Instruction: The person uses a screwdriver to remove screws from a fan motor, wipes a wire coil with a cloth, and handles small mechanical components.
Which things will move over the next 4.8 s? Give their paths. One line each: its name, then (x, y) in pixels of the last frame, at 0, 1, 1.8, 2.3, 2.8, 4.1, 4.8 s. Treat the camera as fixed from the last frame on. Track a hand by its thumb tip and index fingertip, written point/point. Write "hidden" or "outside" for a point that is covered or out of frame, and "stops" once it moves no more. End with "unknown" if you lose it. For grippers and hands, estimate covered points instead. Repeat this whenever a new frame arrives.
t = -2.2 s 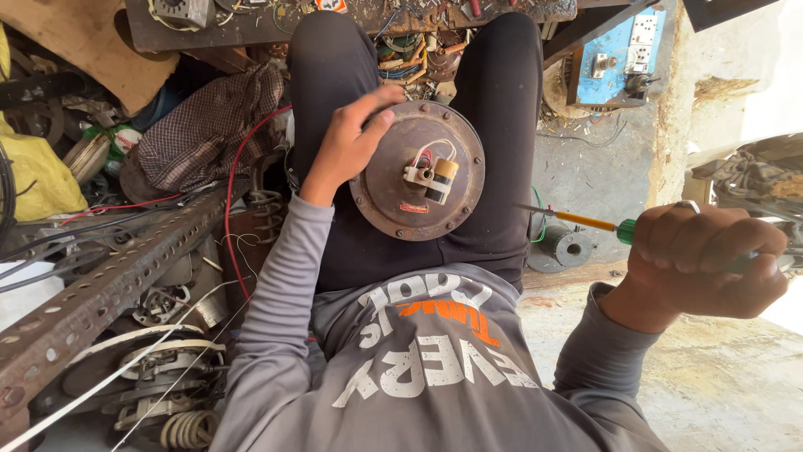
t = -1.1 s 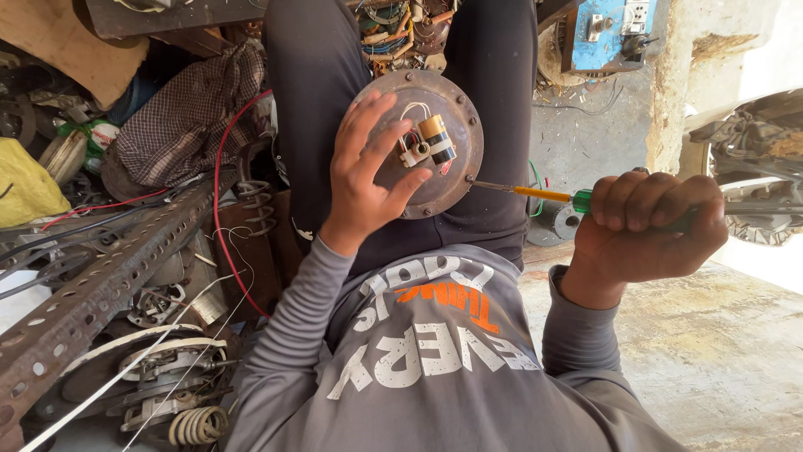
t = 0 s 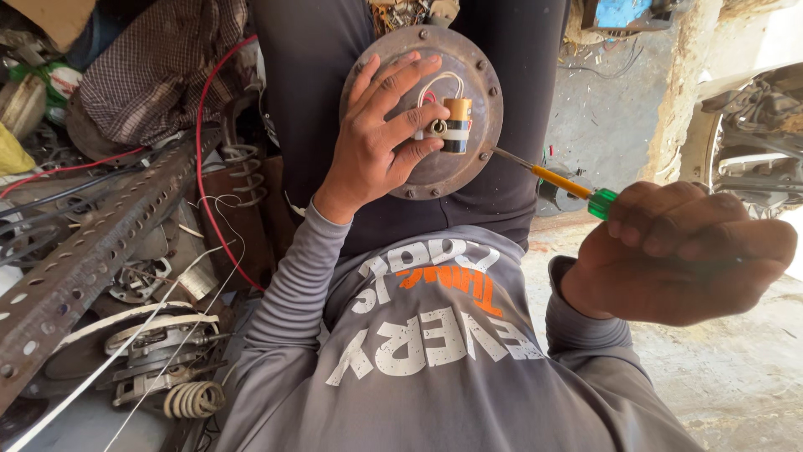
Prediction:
round brown fan motor with capacitor: (422, 113) (417, 116) (411, 114) (408, 136) (416, 140) (127, 92) (167, 93)
green and yellow screwdriver: (602, 203) (562, 195) (550, 193) (608, 75) hidden hidden hidden
left hand: (445, 144)/(445, 115) (442, 142)/(441, 115) (437, 163)/(437, 143) (400, 133)/(390, 82) (324, 134)/(313, 107) (114, 148)/(134, 122) (131, 130)/(155, 113)
right hand: (752, 261)/(697, 245) (630, 219)/(600, 238) (711, 249)/(633, 236) (588, 137)/(592, 145) unknown

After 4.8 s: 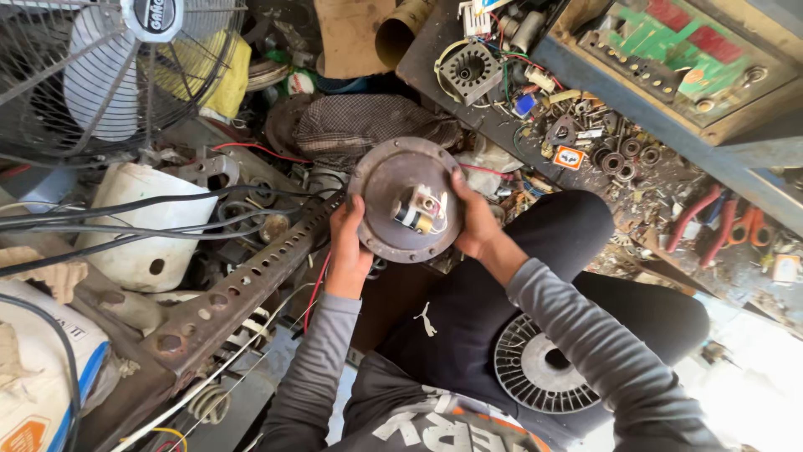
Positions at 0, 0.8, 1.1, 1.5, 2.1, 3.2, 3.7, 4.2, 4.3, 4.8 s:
round brown fan motor with capacitor: (406, 201) (438, 195) (435, 178) (379, 140) (387, 119) hidden hidden (388, 148) stops
checkered cloth: (358, 126) (335, 124) (250, 76) (243, 146) (281, 146) (336, 177) (304, 143) (422, 271) (428, 271) (345, 174)
left hand: (356, 195)/(372, 185) (385, 118)/(383, 122) (248, 119)/(240, 121) (226, 175)/(225, 177) (259, 170)/(266, 173) (319, 148)/(305, 140) (293, 142)/(257, 133) (412, 255)/(421, 230) (426, 283)/(429, 236) (335, 150)/(319, 145)
right hand: (464, 167)/(434, 180) (479, 172)/(459, 171) (467, 153)/(471, 151) (404, 112)/(419, 142) (414, 94)/(418, 114) (350, 218)/(339, 190) (498, 257)/(451, 227) (412, 281)/(422, 250) (431, 263)/(428, 238) (483, 332)/(484, 322)

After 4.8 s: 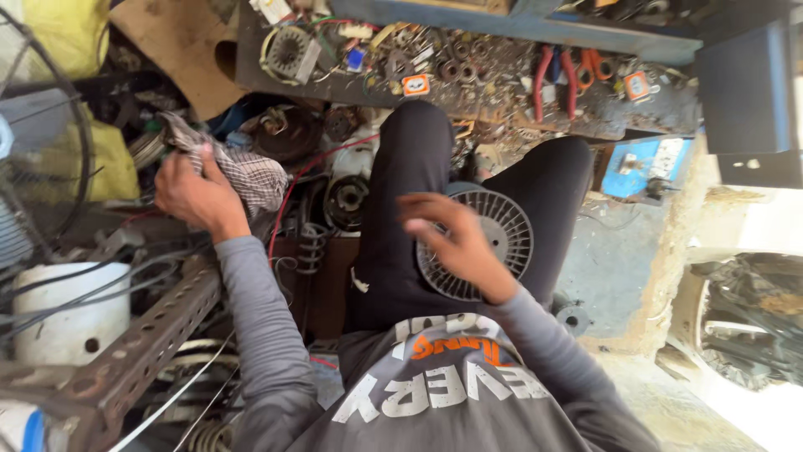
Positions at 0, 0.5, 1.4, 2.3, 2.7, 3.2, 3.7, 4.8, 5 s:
checkered cloth: (236, 169) (259, 165) (246, 170) stops
ribbed plastic wire spool: (474, 245) (474, 245) (474, 245) (474, 245) (474, 245) (474, 245) (474, 245) (458, 258) (465, 249)
red-handled pliers: (556, 78) (556, 78) (587, 72) hidden hidden hidden hidden hidden hidden
small steel ball bearing: hidden hidden hidden hidden (462, 72) (509, 104) hidden (498, 167) (496, 148)
left hand: (206, 150)/(189, 153) (276, 169)/(267, 150) (366, 200)/(368, 194) (391, 225)/(392, 221) (394, 224)/(394, 220) (386, 226)/(386, 222) (247, 181)/(240, 180) (443, 185)/(448, 179) (455, 177)/(453, 164)
right hand: (411, 228)/(408, 220) (535, 140)/(559, 119) (581, 109)/(588, 88) (467, 78)/(462, 65) (467, 86)/(463, 73) (533, 105)/(511, 105) (535, 151)/(521, 147) (512, 152)/(495, 155) (504, 102)/(513, 99)

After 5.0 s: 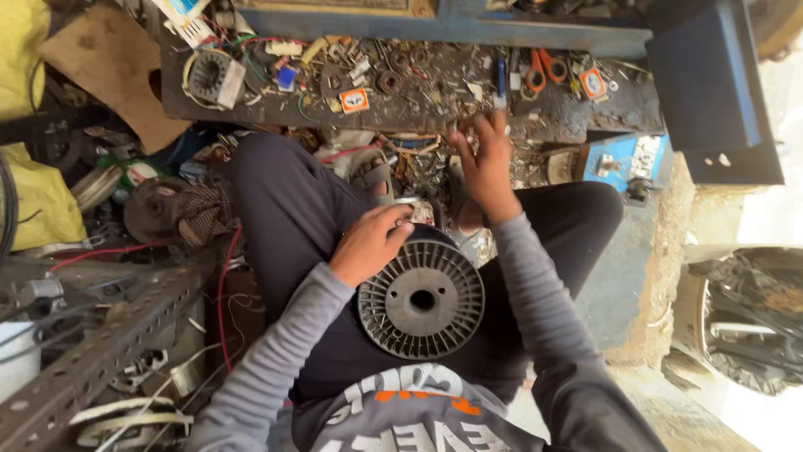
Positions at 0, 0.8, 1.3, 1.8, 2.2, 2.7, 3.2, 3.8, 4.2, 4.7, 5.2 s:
ribbed plastic wire spool: (422, 298) (412, 275) stops
small steel ball bearing: (450, 185) (434, 103) (431, 109) (427, 114) (429, 110) (427, 115) (426, 117) (421, 116) stops
small blue-handled screwdriver: (501, 75) (502, 50) (513, 131) (443, 108) (460, 95) (461, 97) (441, 105) (434, 106) (429, 107) (432, 123) (434, 116)
left hand: (405, 223)/(404, 207) (435, 122)/(433, 74) (438, 126)/(431, 75) (439, 129)/(425, 89) (440, 126)/(421, 90) (437, 131)/(421, 100) (437, 131)/(420, 103) (432, 132)/(415, 103) (431, 126)/(410, 101) (426, 127)/(407, 105) (429, 128)/(405, 107)
right hand: (453, 139)/(462, 135) (499, 72)/(514, 50) (507, 130)/(514, 125) (463, 122)/(462, 117) (478, 99)/(476, 99) (475, 98)/(467, 115) (467, 125)/(452, 117) (461, 103)/(450, 107) (450, 139)/(445, 117) (442, 160)/(441, 127) (445, 132)/(436, 120)

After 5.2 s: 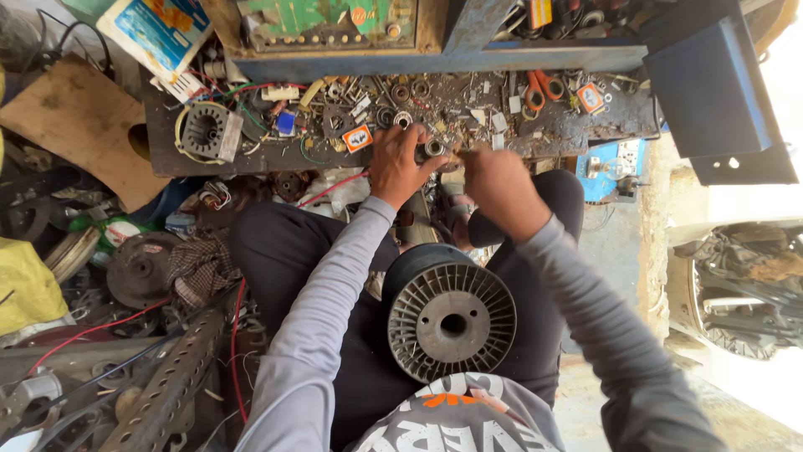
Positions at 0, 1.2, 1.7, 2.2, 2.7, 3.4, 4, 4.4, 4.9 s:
small blue-handled screwdriver: (464, 157) (455, 165) (451, 165) (447, 171) (466, 169) (465, 158) (455, 165) (481, 162) (531, 141)
right hand: (469, 165)/(458, 153) (465, 183)/(456, 158) (455, 192)/(453, 168) (451, 188)/(452, 170) (467, 175)/(455, 171) (467, 190)/(467, 159) (456, 175)/(456, 166) (486, 164)/(484, 164) (533, 154)/(532, 139)

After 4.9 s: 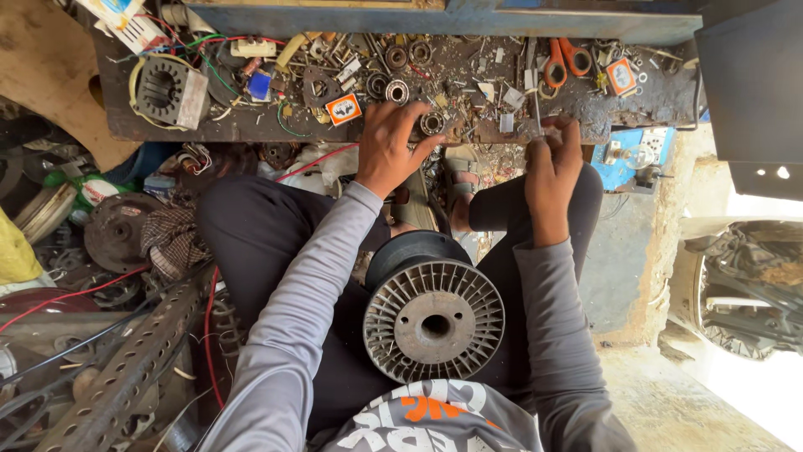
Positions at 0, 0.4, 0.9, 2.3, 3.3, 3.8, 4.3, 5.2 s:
checkered cloth: (173, 239) (173, 239) (173, 239) (180, 195) (271, 166) (273, 157) (448, 128) (394, 128)
small steel ball bearing: (432, 123) (431, 120) (424, 127) (424, 127) (438, 109) (449, 95) (353, 98) hidden
small blue-handled screwdriver: (541, 126) (547, 112) (564, 105) (555, 108) stops
left hand: (441, 137)/(425, 108) (439, 135)/(426, 100) (422, 145)/(396, 102) (136, 158)/(122, 143) (427, 114)/(438, 75) (440, 117)/(442, 72) (354, 108)/(360, 92) (352, 135)/(377, 121)
right hand: (541, 141)/(543, 124) (552, 115)/(555, 99) (559, 101)/(571, 76) (348, 180)/(348, 180) (360, 142)/(345, 139) (366, 121)/(346, 116) (491, 91)/(477, 85) (386, 176)/(381, 173)

